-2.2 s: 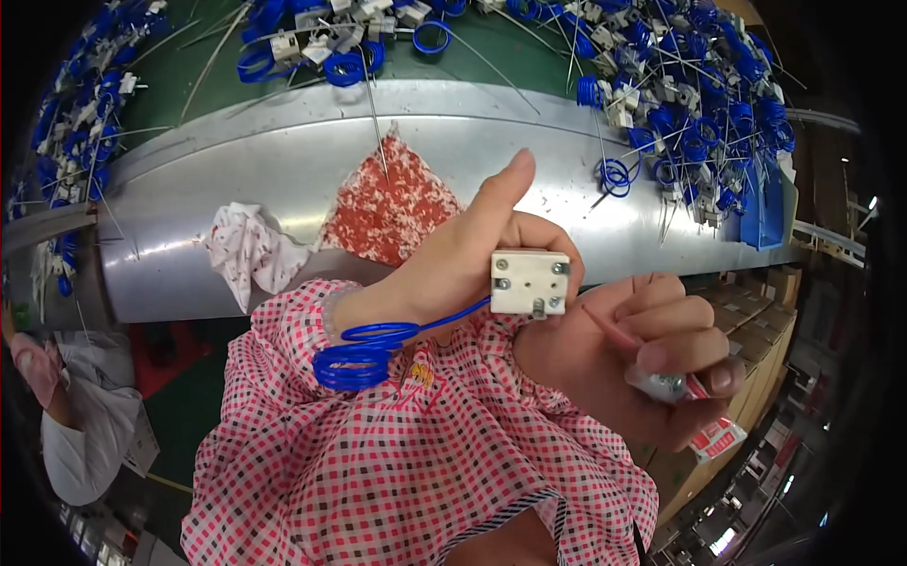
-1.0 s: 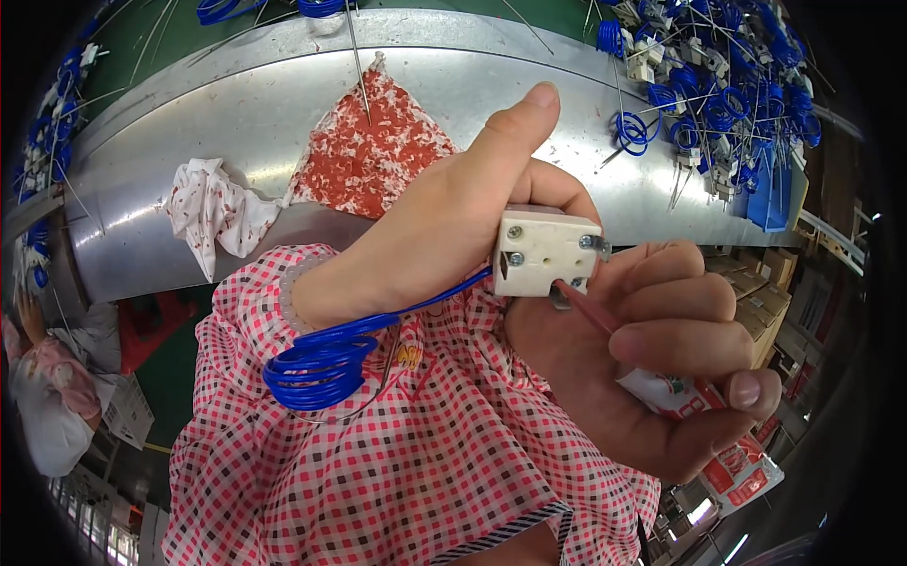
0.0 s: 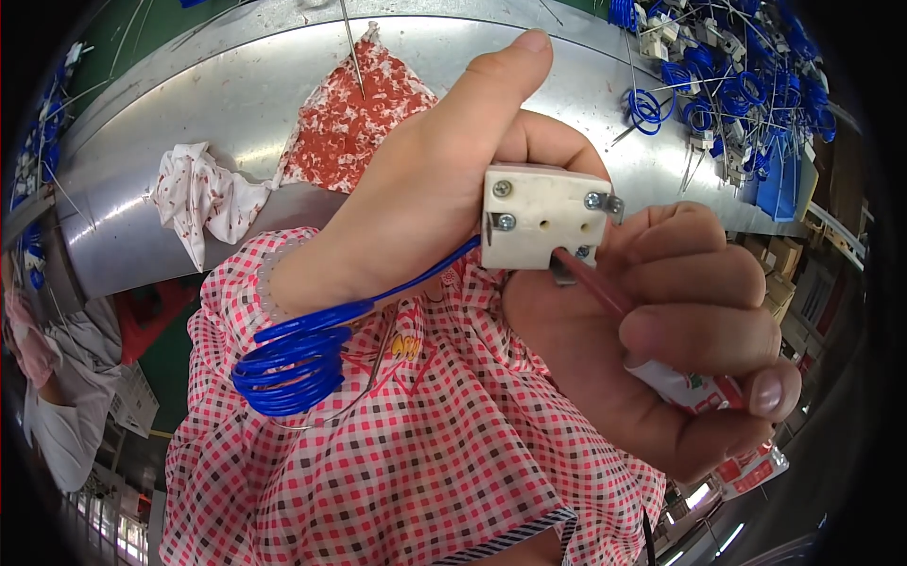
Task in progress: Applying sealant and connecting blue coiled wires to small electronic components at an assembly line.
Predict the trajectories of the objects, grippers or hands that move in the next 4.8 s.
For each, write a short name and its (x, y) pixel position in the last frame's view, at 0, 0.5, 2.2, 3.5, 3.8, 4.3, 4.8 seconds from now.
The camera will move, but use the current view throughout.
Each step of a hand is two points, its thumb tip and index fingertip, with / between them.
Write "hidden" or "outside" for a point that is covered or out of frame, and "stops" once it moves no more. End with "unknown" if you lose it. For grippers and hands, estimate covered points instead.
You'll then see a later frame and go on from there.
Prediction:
red and white sealant tube: (692, 389) (716, 353) (735, 309) (714, 340) (718, 329) (737, 298) (747, 330)
left hand: (524, 23)/(572, 219) (530, 25)/(574, 204) (550, 49)/(567, 221) unknown
right hand: (737, 475)/(756, 377) (780, 430)/(771, 329) (791, 328)/(797, 273) (734, 315)/(721, 310) (732, 298)/(720, 297) (751, 266)/(735, 258) (763, 291)/(749, 286)

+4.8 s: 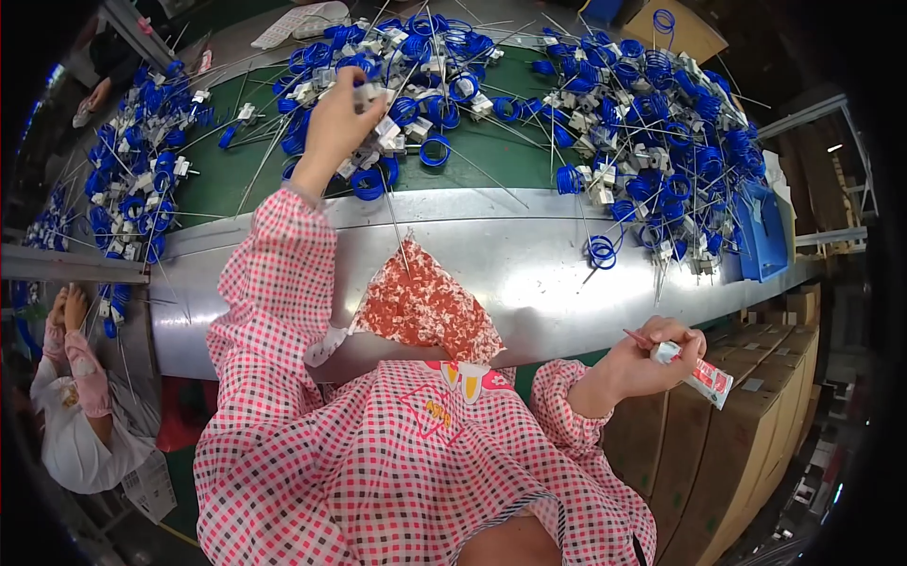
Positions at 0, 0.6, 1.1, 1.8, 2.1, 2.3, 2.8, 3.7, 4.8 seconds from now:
red and white sealant tube: (697, 371) (705, 375) (634, 394) (580, 394) (571, 382) (567, 377) (541, 395) (557, 386) (565, 359)
white thermostat with blue coil: (368, 96) (238, 171) (464, 313) (498, 350) stops
left hand: (382, 94)/(359, 78) (233, 181)/(228, 142) (446, 254)/(487, 296) (487, 282)/(519, 326) (486, 275)/(519, 321) (487, 274)/(521, 319) (488, 276)/(518, 321) (487, 274)/(513, 327) (493, 275)/(516, 330)
right hand: (698, 337)/(689, 339) (713, 341)/(698, 346) (674, 381)/(653, 353) (639, 406)/(602, 360) (626, 393)/(573, 355) (624, 389)/(569, 347) (594, 434)/(543, 366) (606, 405)/(547, 361) (623, 369)/(558, 341)

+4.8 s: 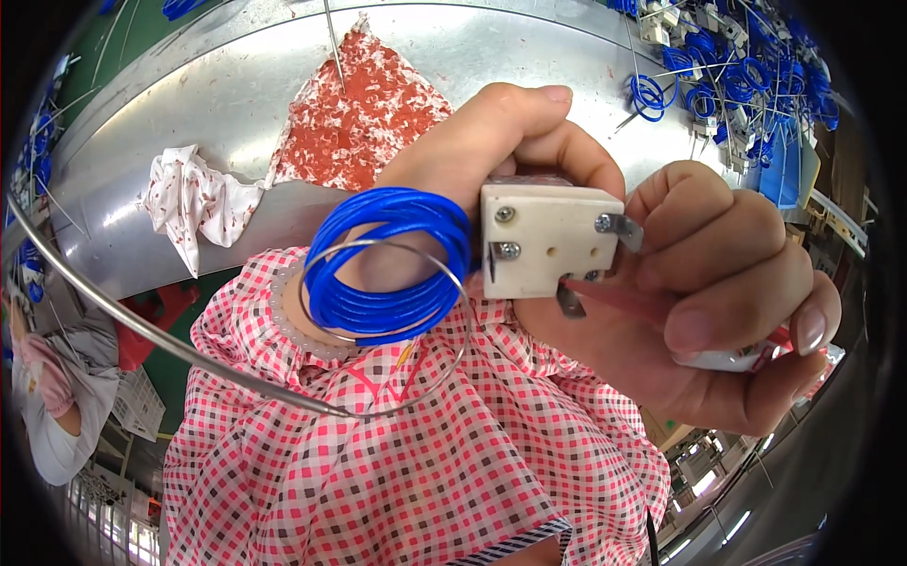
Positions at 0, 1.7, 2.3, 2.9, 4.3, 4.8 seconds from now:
red and white sealant tube: (737, 354) (738, 298) (735, 293) (734, 250) (710, 443) (688, 418)
white thermostat with blue coil: hidden hidden hidden outside (506, 263) (496, 254)
right hand: (806, 413)/(789, 364) (749, 277)/(746, 256) (748, 270)/(742, 253) (756, 218)/(726, 180) (773, 517)/(755, 484) (774, 485)/(725, 421)

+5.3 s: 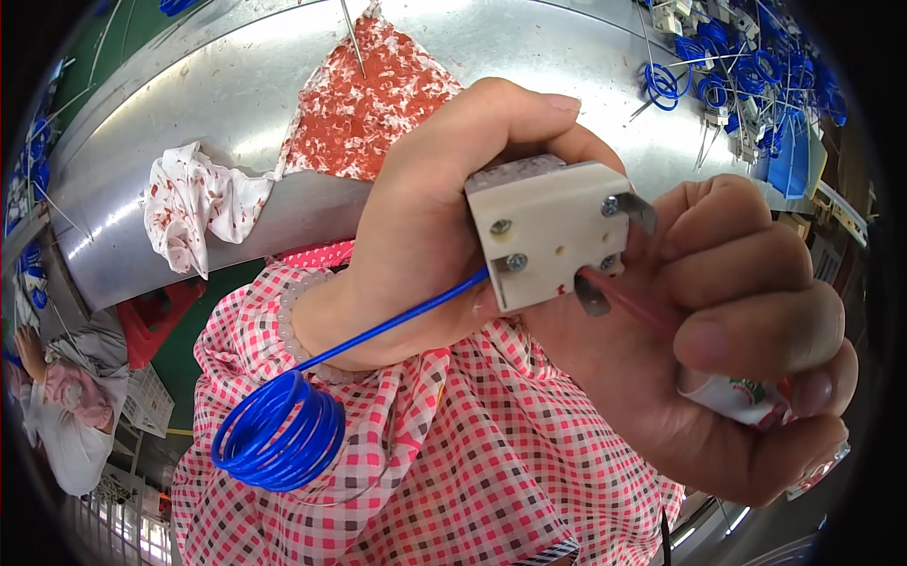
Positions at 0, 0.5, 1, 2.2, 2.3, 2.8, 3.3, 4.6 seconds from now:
red and white sealant tube: (744, 400) (706, 433) (695, 444) (655, 380) (659, 371) (744, 368) (799, 289) (745, 262)
white thermostat with blue coil: (553, 236) (551, 235) (565, 241) (564, 282) (563, 274) (557, 250) (546, 226) hidden
left hand: (505, 82)/(575, 169) (530, 96)/(603, 152) (628, 296)/(602, 108) (579, 349)/(632, 174) (577, 340)/(639, 172) (552, 353)/(612, 153) (542, 335)/(602, 130) unknown
right hand: (806, 468)/(789, 377) (774, 515)/(761, 457) (719, 542)/(724, 506) (753, 505)/(744, 466) (766, 487)/(759, 448) (801, 464)/(797, 415) (843, 383)/(844, 282) (767, 247)/(755, 221)

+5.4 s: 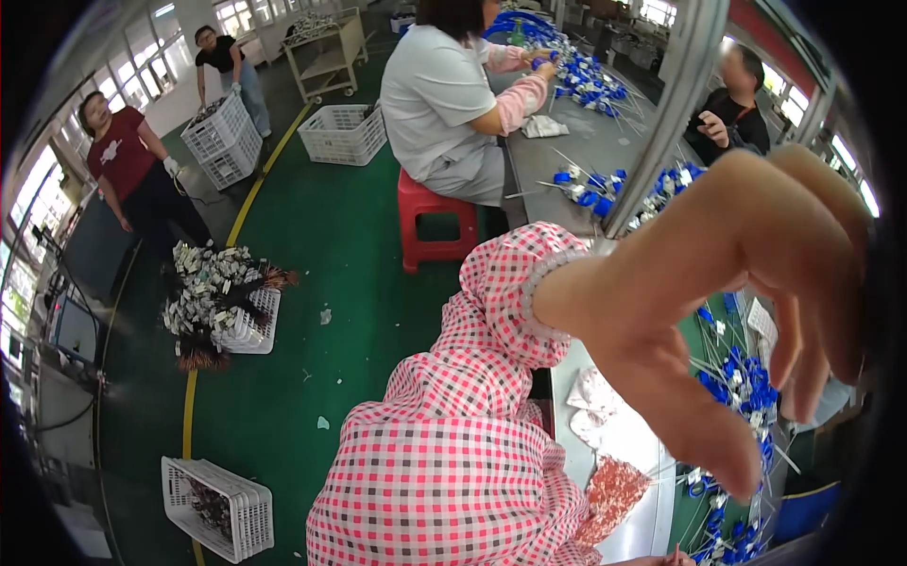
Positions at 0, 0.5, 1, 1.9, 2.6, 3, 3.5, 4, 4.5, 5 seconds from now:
red and white sealant tube: hidden hidden (684, 561) outside (595, 540) (575, 504) (566, 478) (582, 482) (593, 492) (580, 484)
white thermostat with blue coil: hidden hidden hidden hidden (645, 161) (542, 411) (526, 421) (522, 422) (517, 424) (513, 426)
left hand: (714, 498)/(832, 422) (523, 49)/outside (768, 151)/(788, 144) (710, 321)/(722, 324) (676, 225)/(689, 211) (590, 425)/(607, 423) (573, 432)/(600, 425) (565, 422)/(587, 431) (567, 425)/(579, 432) (565, 416)/(586, 427)
right hand: (710, 564)/(698, 557) (717, 535)/(701, 529) (707, 544)/(699, 550) outside (604, 513)/(623, 515) (578, 480)/(601, 475) (567, 459)/(591, 447) (581, 460)/(603, 452) (595, 467)/(610, 463) (579, 465)/(602, 454)

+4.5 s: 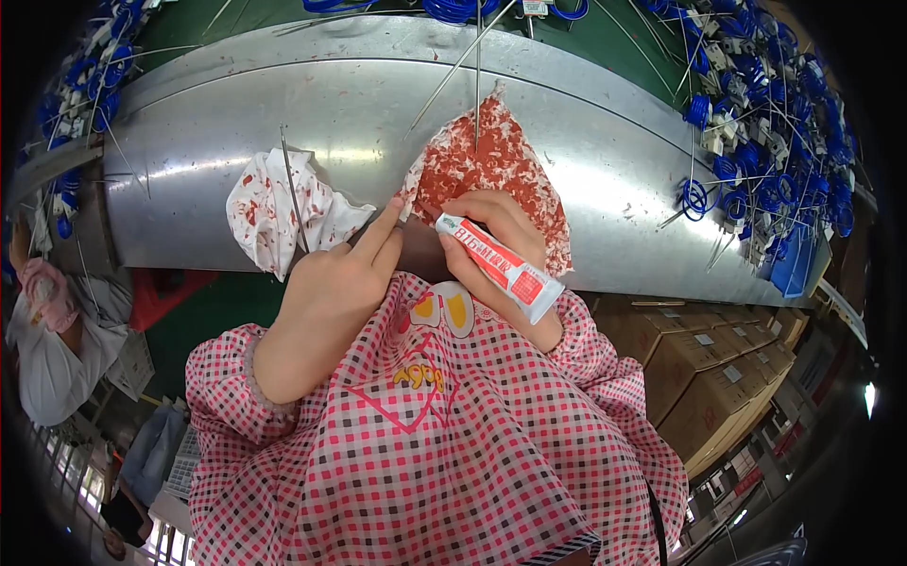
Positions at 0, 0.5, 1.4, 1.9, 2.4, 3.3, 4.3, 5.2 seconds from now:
red and white sealant tube: (497, 265) (470, 288) (460, 286) (444, 294) (472, 263) (472, 299) (480, 296) (710, 415)
white thermostat with blue coil: (368, 277) (371, 283) (370, 275) (369, 270) (374, 278) hidden hidden (521, 315)
left hand: (365, 266)/(384, 237) (347, 281)/(373, 238) (357, 279)/(386, 237) (367, 277)/(376, 229) (368, 273)/(389, 229) (379, 257)/(403, 221) (373, 257)/(391, 224) (517, 226)/(588, 239)
right hand: (452, 237)/(456, 208) (439, 263)/(430, 231) (435, 261)/(423, 228) (430, 264)/(425, 232) (426, 233)/(431, 209) (433, 250)/(442, 231) (441, 242)/(447, 226) (749, 444)/(764, 394)

